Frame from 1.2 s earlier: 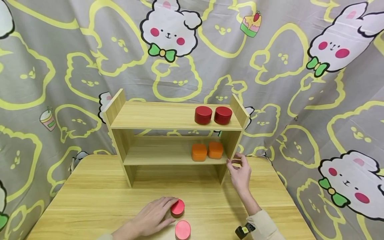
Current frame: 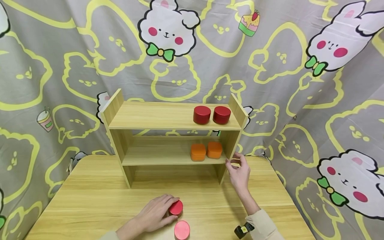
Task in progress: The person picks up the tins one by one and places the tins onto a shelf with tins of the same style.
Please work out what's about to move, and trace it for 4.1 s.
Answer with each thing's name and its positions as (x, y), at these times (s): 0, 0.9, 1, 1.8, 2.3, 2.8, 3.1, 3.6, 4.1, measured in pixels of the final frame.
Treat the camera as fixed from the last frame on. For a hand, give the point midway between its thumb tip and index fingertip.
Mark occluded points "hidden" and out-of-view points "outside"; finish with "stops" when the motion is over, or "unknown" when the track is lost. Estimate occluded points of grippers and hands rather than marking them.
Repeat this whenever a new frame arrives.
round red tin: (176, 208) (170, 193) (170, 192) (174, 186) (176, 183) (178, 176) (179, 170) (181, 156) (180, 138)
left hand: (178, 209) (173, 195) (173, 194) (176, 187) (180, 184) (180, 178) (181, 172) (183, 158) (182, 140)

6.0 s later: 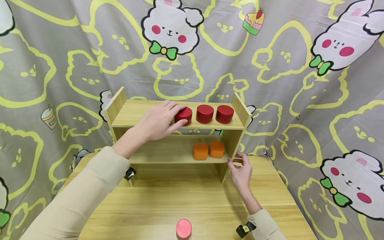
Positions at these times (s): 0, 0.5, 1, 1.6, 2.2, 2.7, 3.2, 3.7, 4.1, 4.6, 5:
left hand: (186, 114) (187, 111) (187, 111) (177, 122) (171, 136) (173, 158) (181, 190) (185, 215) (185, 223) (186, 230) (185, 231)

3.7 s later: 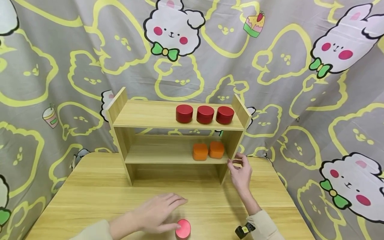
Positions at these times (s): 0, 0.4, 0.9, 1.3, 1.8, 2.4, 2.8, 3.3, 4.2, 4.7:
round red tin: (183, 229) (183, 229) (183, 229) (183, 229) (183, 230) (185, 227) (183, 218) (181, 208) (180, 196) (177, 183)
left hand: (185, 215) (185, 224) (185, 230) (185, 231) (185, 233) (187, 230) (185, 221) (183, 211) (182, 198) (179, 183)

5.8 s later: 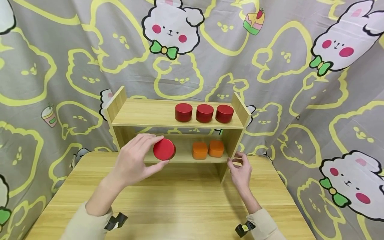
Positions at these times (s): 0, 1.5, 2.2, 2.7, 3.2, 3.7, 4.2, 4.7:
round red tin: (164, 149) (155, 120) (154, 116) (156, 116) (159, 115) (161, 113) stops
left hand: (164, 149) (154, 122) (154, 117) (155, 115) (158, 113) (160, 111) stops

